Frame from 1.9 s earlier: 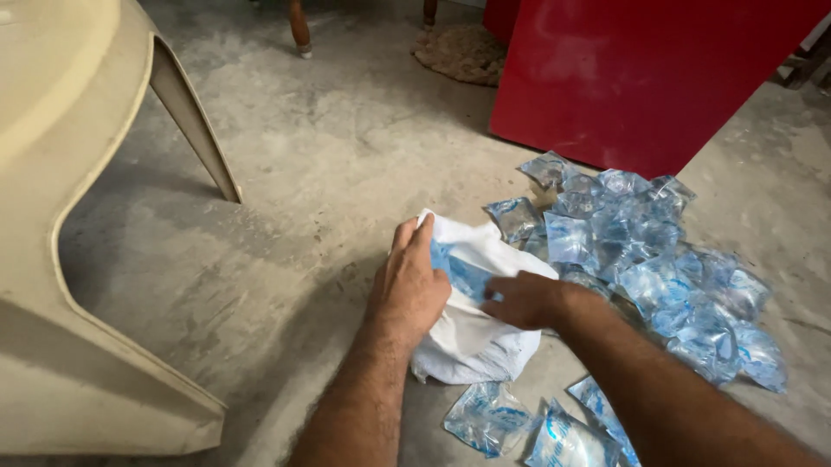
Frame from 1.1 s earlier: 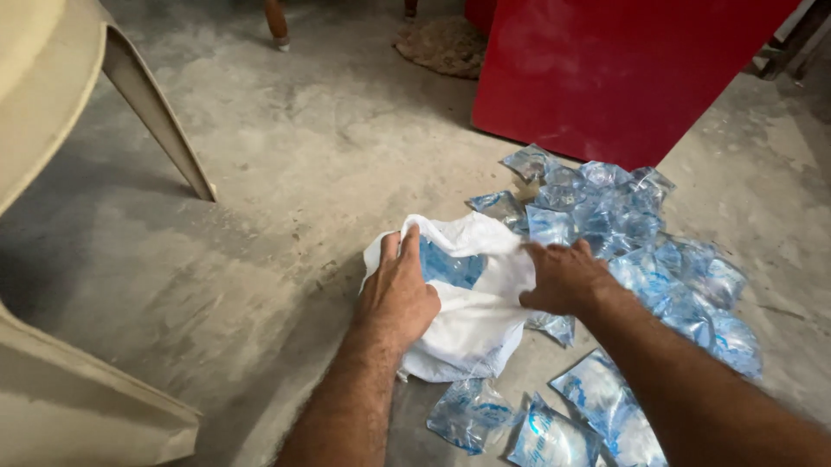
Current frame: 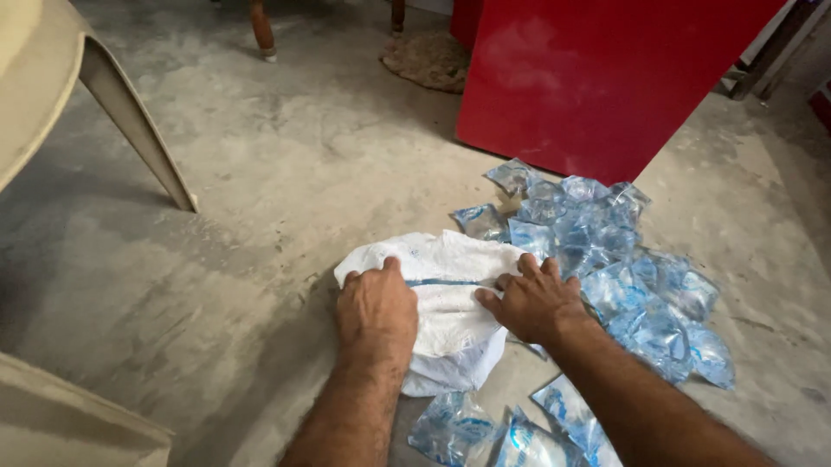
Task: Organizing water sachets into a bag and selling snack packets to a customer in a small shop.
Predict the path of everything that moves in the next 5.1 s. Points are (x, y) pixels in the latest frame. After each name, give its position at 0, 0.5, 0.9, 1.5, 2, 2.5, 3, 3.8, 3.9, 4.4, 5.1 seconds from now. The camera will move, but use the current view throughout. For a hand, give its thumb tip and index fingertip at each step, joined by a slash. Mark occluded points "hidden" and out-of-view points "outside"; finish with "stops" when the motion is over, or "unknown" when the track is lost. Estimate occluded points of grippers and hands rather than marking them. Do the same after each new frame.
white woven sack: (444, 311) (442, 312) (428, 312) (433, 323) (441, 326) (447, 297) (442, 324) (437, 334) (449, 321) (459, 325) (449, 327)
left hand: (409, 289)/(391, 283) (379, 303)/(362, 255) (394, 310)/(349, 289) (381, 303)/(380, 290) (394, 291)/(387, 283) (377, 246)/(361, 224) (398, 275)/(362, 265) (375, 263)/(388, 275) (388, 238)/(397, 251) (405, 281)/(400, 271) (388, 301)/(387, 261)
right hand: (475, 298)/(495, 294) (487, 301)/(469, 258) (465, 295)/(460, 266) (475, 324)/(473, 282) (479, 324)/(502, 301) (518, 233)/(516, 242) (519, 268)/(528, 253) (481, 289)/(471, 282) (489, 287)/(478, 272) (509, 315)/(494, 254) (490, 309)/(484, 286)

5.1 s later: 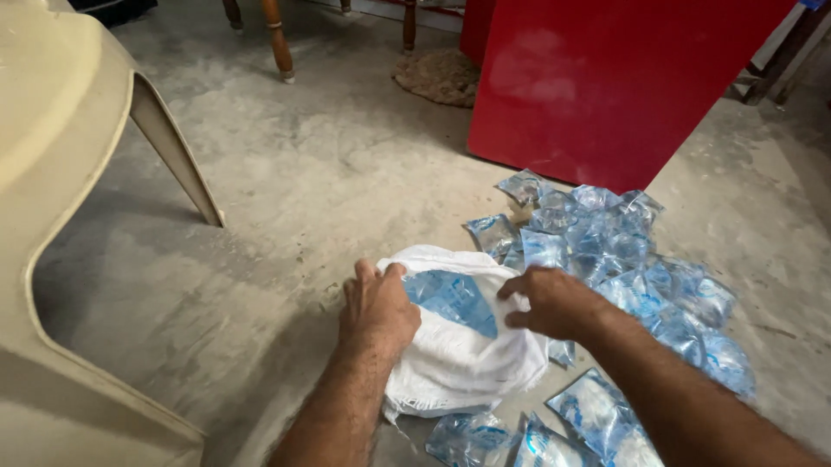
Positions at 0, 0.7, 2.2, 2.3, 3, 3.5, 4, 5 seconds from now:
left hand: (401, 311)/(401, 272) (417, 279)/(419, 267) unknown
right hand: (500, 320)/(495, 297) (500, 272)/(500, 263) unknown

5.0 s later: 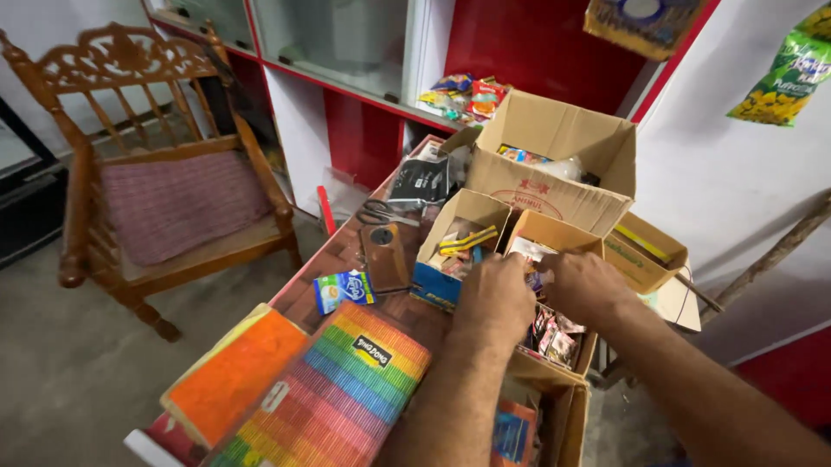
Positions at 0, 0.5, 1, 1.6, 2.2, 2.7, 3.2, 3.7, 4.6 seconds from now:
left hand: (524, 286)/(519, 274) (520, 280)/(523, 273) (504, 290)/(505, 275) (532, 291)/(508, 275) (479, 273)/(465, 279) (476, 269)/(469, 268) (476, 264)/(467, 262) (471, 260)/(466, 258) (467, 260)/(465, 256)
right hand: (552, 285)/(543, 271) (534, 283)/(539, 276) (529, 266)/(526, 256) (533, 255)/(542, 260) (522, 263)/(516, 259) (502, 300)/(505, 282) (505, 284)/(515, 271) (498, 281)/(517, 252) (495, 297)/(509, 283)

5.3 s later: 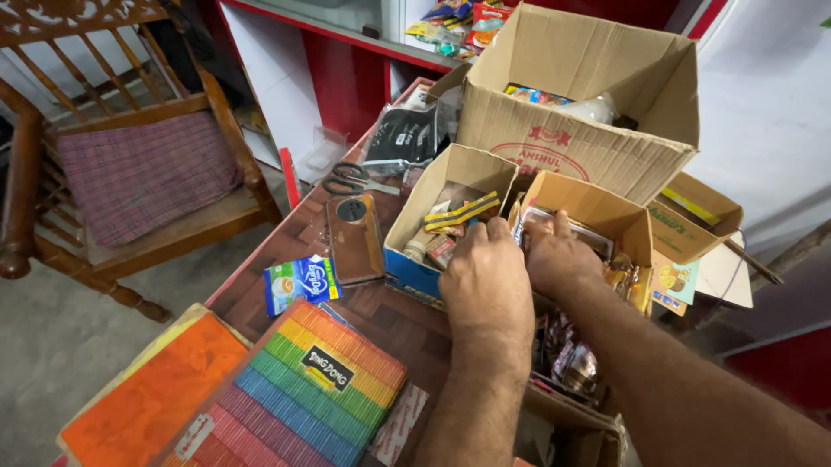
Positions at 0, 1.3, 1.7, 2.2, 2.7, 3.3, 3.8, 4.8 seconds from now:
yellow and blue snack packets: (515, 227) hidden (509, 247) (462, 262) (490, 334) outside outside outside
right hand: (523, 250)/(534, 219) (530, 245)/(532, 246) (567, 215)/(575, 207) (490, 260)/(483, 267) (504, 342)/(507, 346) outside outside unknown

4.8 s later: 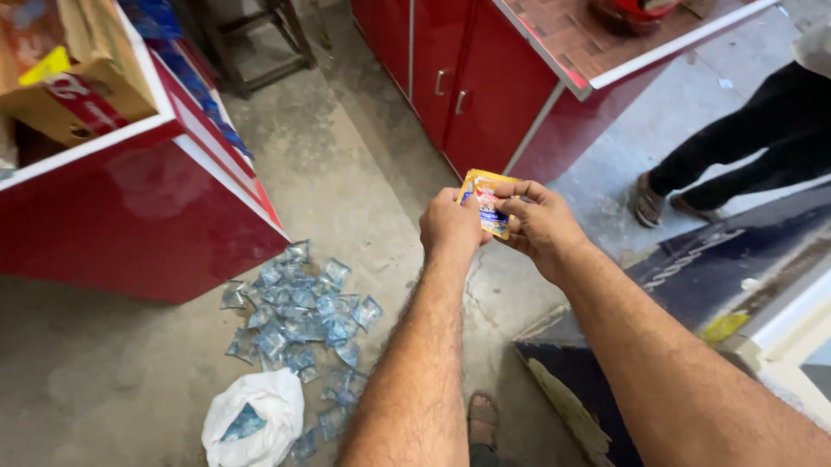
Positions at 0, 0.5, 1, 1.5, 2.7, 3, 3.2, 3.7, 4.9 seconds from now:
yellow and blue snack packets: (490, 204) (629, 197) (683, 221) (675, 205) hidden hidden hidden hidden hidden
pink banknote: hidden hidden (686, 191) (698, 216) (382, 212) (302, 276) (264, 288) (147, 306) outside
left hand: (472, 197)/(473, 199) (596, 203)/(591, 187) (630, 219)/(634, 213) (667, 188)/(663, 216) (364, 222)/(360, 225) (274, 268)/(289, 265) (227, 278)/(242, 280) (116, 321)/(130, 318) outside
right hand: (501, 204)/(502, 194) (634, 199)/(638, 188) (700, 217)/(700, 208) (743, 216)/(703, 216) (389, 219)/(386, 218) (312, 252)/(295, 260) (265, 264)/(249, 279) (139, 309)/(144, 287) outside

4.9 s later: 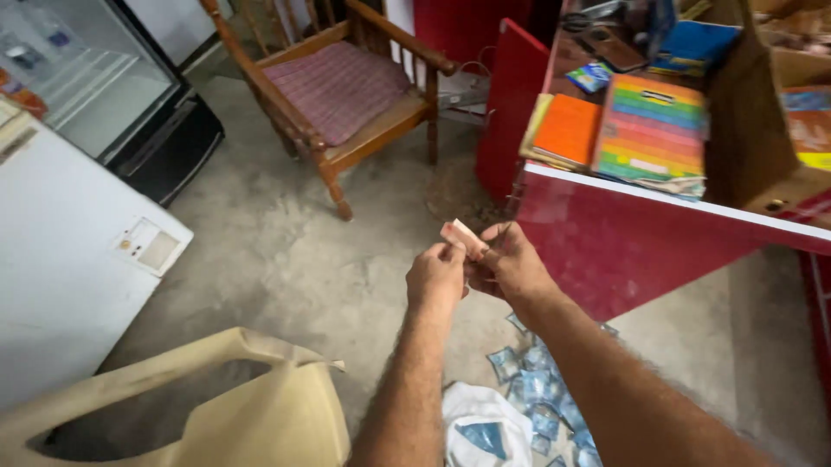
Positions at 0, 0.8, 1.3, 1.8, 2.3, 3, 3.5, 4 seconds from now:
pink banknote: (464, 240) (495, 155) (545, 195) (543, 208) (548, 225) (566, 216) hidden hidden
red drawer with metal handle: hidden hidden (559, 171) (559, 171) (559, 171) (545, 175) (538, 170) (527, 169)
left hand: (457, 243)/(457, 252) (492, 149)/(489, 155) (538, 174)/(534, 189) (529, 193)/(531, 199) (533, 191)/(537, 196) (539, 182)/(537, 188) stops
right hand: (473, 250)/(482, 239) (498, 170)/(501, 168) (535, 200)/(544, 195) (537, 223)/(546, 219) (540, 232)/(548, 229) (562, 226)/(554, 230) (556, 202)/(545, 215) (541, 202)/(526, 207)

